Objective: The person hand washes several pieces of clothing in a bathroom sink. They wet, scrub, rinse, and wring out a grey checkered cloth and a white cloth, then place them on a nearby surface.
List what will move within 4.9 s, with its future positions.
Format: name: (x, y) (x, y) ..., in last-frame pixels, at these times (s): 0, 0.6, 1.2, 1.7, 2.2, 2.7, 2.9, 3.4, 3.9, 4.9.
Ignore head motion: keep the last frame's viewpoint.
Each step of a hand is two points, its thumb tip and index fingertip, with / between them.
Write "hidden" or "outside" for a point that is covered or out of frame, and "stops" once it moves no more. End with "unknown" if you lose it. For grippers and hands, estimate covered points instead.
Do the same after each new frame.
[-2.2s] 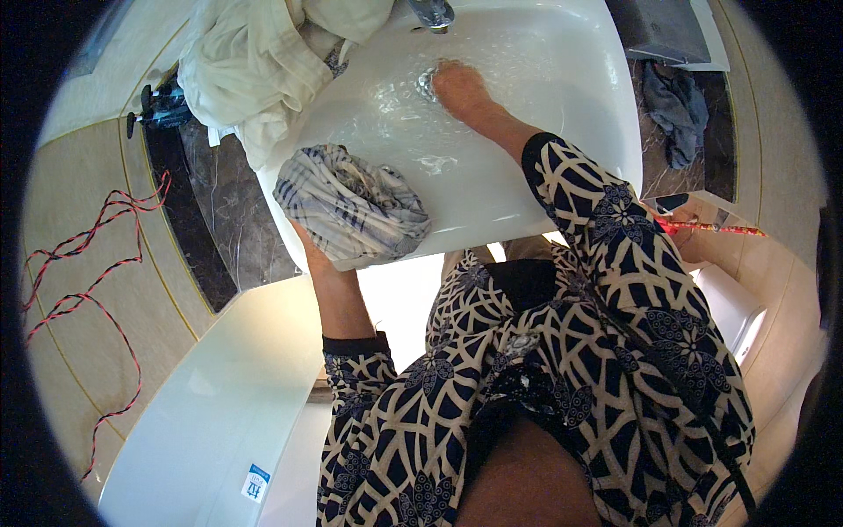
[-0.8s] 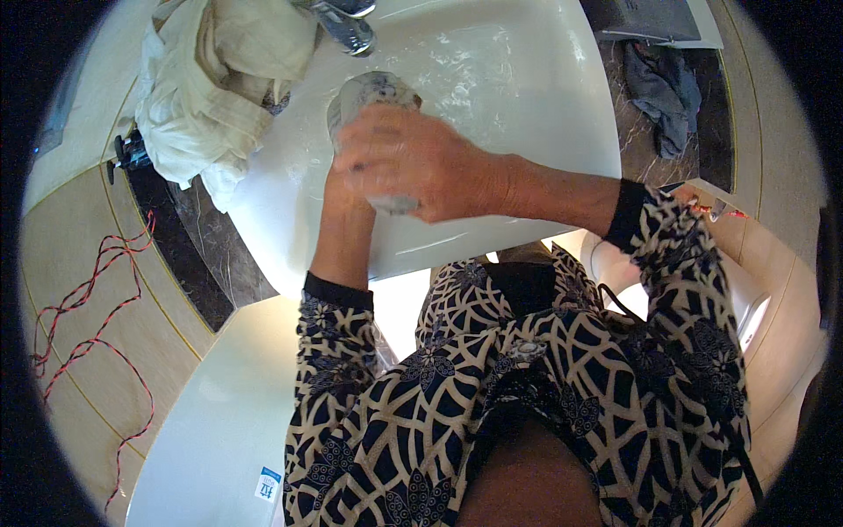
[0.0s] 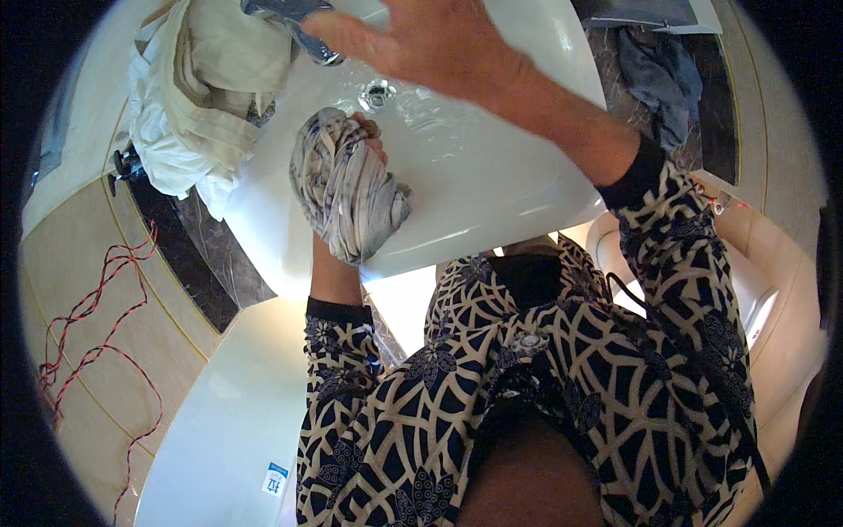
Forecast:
grey checkered cloth: (345, 184) (389, 109) (417, 61) (346, 95) (388, 81) (418, 93) (397, 90) (365, 99) (353, 119) (330, 116)
chrome faucet lever: (279, 7) outside (272, 3) stops
left hand: (329, 138)/(354, 116) (413, 102)/(398, 68) (389, 38)/(382, 30) (290, 107)/(302, 86) (349, 77)/(371, 62) (387, 85)/(408, 80) (361, 112)/(380, 97) (299, 107)/(341, 81) (320, 101)/(359, 95) (278, 123)/(321, 99)
right hand: (319, 57)/outside (298, 12)/(293, 2) (446, 86)/(469, 16) (376, 47)/(375, 54) (396, 81)/(394, 52) (430, 63)/(418, 49) (434, 34)/(417, 35) (381, 44)/(377, 40) (352, 210)/(338, 206) (332, 90)/(325, 75)

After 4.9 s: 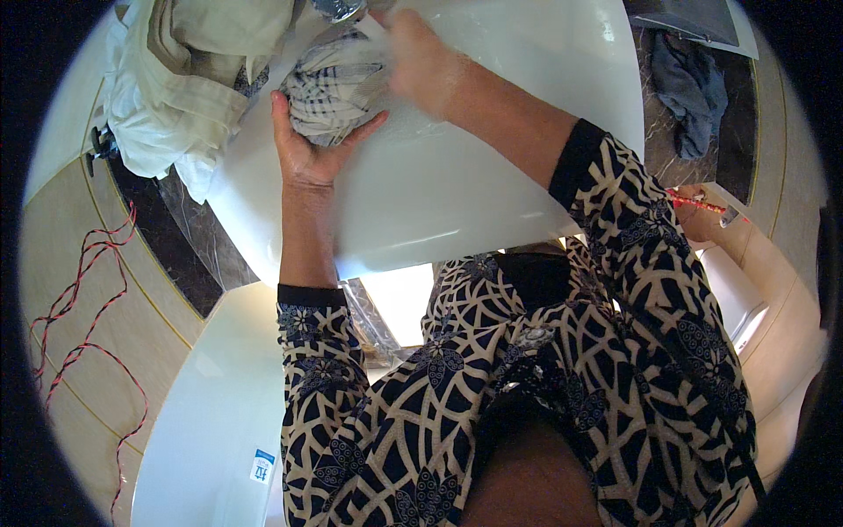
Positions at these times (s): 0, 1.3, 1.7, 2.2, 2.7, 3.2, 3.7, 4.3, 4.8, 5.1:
grey checkered cloth: (335, 87) (359, 117) (390, 115) (320, 105) (334, 66) (411, 34) (487, 46) (404, 123) (401, 161) (418, 145)
left hand: (276, 92)/(326, 68) (349, 60)/(381, 48) (367, 104)/(389, 83) (278, 76)/(312, 65) (277, 68)/(294, 57) (346, 7)/(362, 3) (451, 20)/(451, 18) (386, 58)/(420, 54) (434, 126)/(443, 133) (436, 127)/(441, 115)
right hand: (341, 58)/(332, 42) (351, 128)/(347, 110) (358, 221)/(361, 215) (329, 122)/(328, 80) (362, 3)/(357, 8) outside (541, 3)/outside (411, 135)/(408, 105) (419, 269)/(417, 261) (426, 237)/(420, 224)

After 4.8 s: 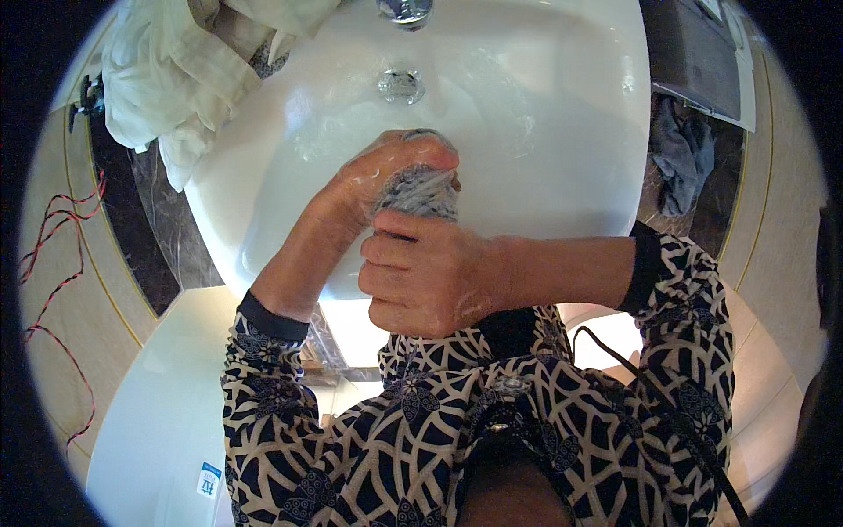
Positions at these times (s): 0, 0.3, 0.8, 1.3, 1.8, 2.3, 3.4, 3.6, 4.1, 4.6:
grey checkered cloth: (421, 192) (434, 179) (571, 61) outside outside stops
cream white garment: (198, 55) (198, 55) (198, 55) (225, 2) (141, 33) (377, 208) (437, 187) (439, 168) (436, 150) (440, 145)
left hand: (446, 161)/(447, 170) (442, 163)/(444, 151) outside/(497, 21) outside/(157, 2) unknown
right hand: (409, 306)/(410, 298) (417, 274)/(418, 260) (618, 74)/(612, 46) outside (601, 74)/(604, 47) (458, 129)/(418, 123) (465, 194)/(460, 174) (449, 168)/(449, 144) (452, 116)/(447, 88) (444, 153)/(446, 113)

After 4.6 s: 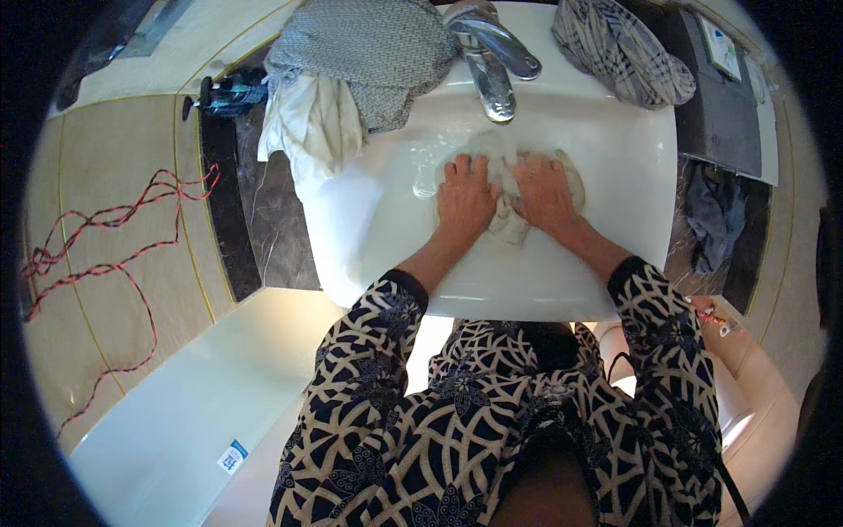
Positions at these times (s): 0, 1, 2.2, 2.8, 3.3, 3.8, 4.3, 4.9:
cream white garment: (508, 191) (469, 185) (511, 191) (492, 173) (503, 191) (497, 174) (507, 184) (496, 165)
grey finely patterned garment: (366, 55) (339, 31) (363, 70) stops
left hand: (495, 182)/(481, 163) (259, 37)/(252, 24) (501, 203)/(491, 181) (473, 151)/(464, 135) (490, 201)/(476, 175) (481, 149)/(463, 143) (493, 189)/(484, 162) (479, 138)/(463, 140)
right hand: (511, 200)/(514, 164) (498, 179)/(503, 145) (527, 238)/(518, 212) (514, 139)/(519, 119) (519, 223)/(523, 190) (506, 153)/(511, 136) (528, 224)/(530, 214) (507, 140)/(511, 133)

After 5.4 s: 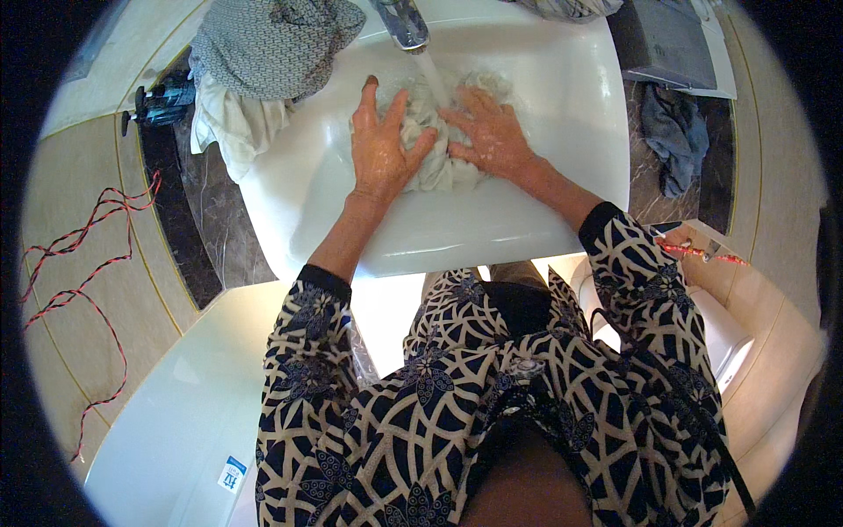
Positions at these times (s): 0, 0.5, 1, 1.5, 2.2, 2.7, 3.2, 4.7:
cream white garment: (435, 134) (438, 135) (439, 143) (448, 152) (413, 124) (444, 139) (453, 117) (387, 158)
left hand: (431, 134)/(408, 97) (406, 110)/(403, 98) (419, 132)/(400, 102) (427, 132)/(411, 115) (309, 138)/(326, 138) (390, 161)/(363, 94) outside (230, 228)/(216, 153)
right hand: (452, 144)/(450, 108) (450, 117)/(453, 103) (429, 102)/(427, 83) (450, 128)/(450, 107) (496, 101)/(504, 87) (502, 99)/(513, 86) unknown

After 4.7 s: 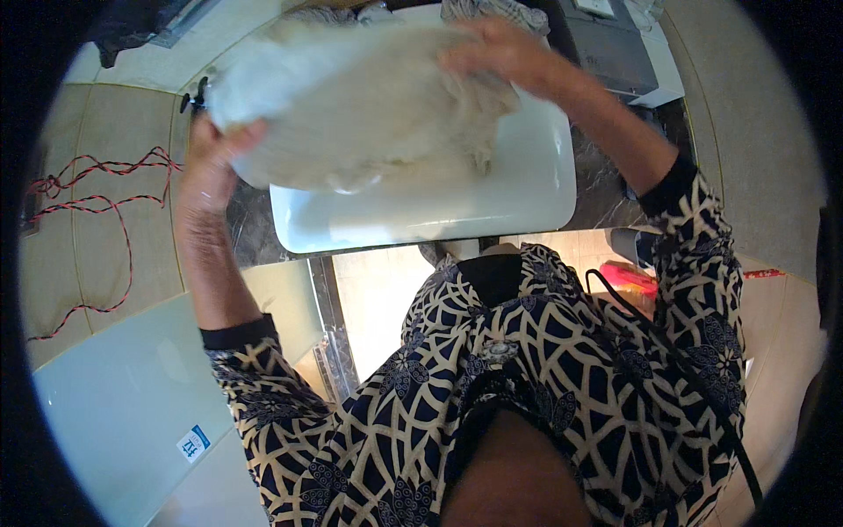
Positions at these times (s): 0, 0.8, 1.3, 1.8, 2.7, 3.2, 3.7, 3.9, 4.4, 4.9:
cream white garment: (362, 105) (405, 192) (395, 116) (380, 92) (425, 124) (330, 63) (242, 66) (345, 96) (387, 150) (428, 138)
left hand: (249, 128)/(252, 98) (338, 225)/(344, 177) (299, 138)/(292, 106) unknown
right hand: (436, 56)/(432, 52) (452, 215)/(453, 213) outside outside (425, 78)/(416, 52) unknown

